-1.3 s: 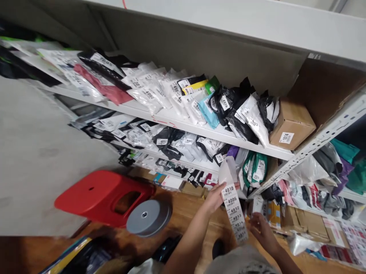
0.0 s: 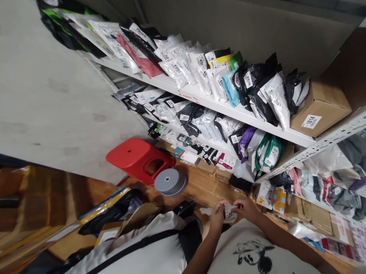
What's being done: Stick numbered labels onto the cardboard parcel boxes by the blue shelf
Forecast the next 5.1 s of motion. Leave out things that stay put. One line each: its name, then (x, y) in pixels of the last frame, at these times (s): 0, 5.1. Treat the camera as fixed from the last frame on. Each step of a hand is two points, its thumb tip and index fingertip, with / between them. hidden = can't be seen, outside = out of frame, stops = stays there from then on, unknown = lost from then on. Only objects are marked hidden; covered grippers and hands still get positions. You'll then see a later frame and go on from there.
right hand: (230, 211)/(232, 211) (243, 244)/(249, 250)

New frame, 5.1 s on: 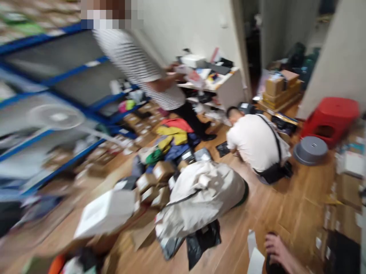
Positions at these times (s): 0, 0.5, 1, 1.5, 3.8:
strip of numbered labels: hidden hidden outside outside (62, 123)

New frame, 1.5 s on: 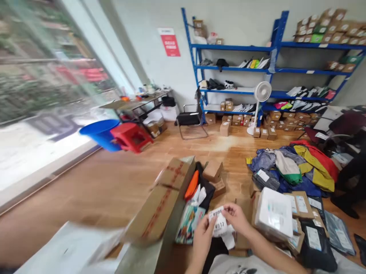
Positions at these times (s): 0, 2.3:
strip of numbered labels: (221, 225) (276, 100)
right hand: (223, 207)/(223, 207) (277, 99)/(276, 102)

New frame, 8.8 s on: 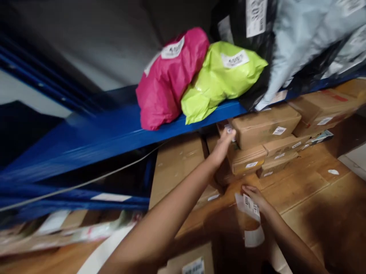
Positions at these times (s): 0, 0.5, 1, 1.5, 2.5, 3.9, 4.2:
strip of numbered labels: (250, 212) outside outside outside (179, 239) outside outside
large cardboard box numbered 4007: (178, 167) (178, 167) (178, 167) (182, 180) (199, 164) (208, 163) (208, 163)
small cardboard box with yellow-edged shipping label: (192, 263) (192, 263) (192, 263) (192, 263) (192, 263) outside outside
left hand: (236, 139)/(233, 135) (216, 268)/(221, 273) outside (177, 212)/(169, 192) (193, 195)/(187, 176) outside outside
right hand: (242, 187)/(245, 195) (207, 269)/(208, 263) outside (220, 174)/(212, 174) (205, 185)/(215, 167) outside outside

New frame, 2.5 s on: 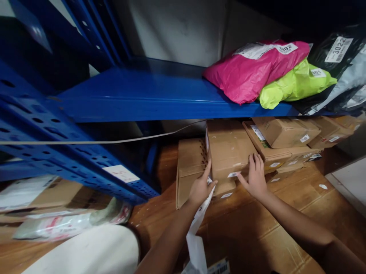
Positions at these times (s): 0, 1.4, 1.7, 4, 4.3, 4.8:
strip of numbered labels: (197, 227) outside outside outside outside outside
small cardboard box with yellow-edged shipping label: (218, 265) outside outside (228, 249) stops
left hand: (214, 182)/(209, 161) outside outside outside outside outside
right hand: (236, 170)/(247, 155) outside outside unknown

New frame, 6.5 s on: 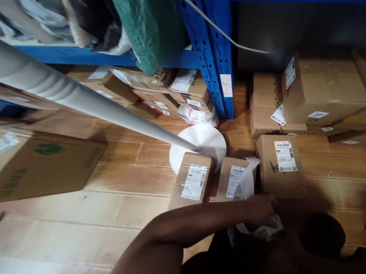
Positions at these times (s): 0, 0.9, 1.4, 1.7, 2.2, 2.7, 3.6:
strip of numbered labels: (264, 228) (240, 227) (227, 226) (224, 225) (221, 230) (225, 229) (197, 218)
white number label 4006: hidden (244, 223) (239, 186) (237, 193) (230, 214) (229, 207) (230, 204)

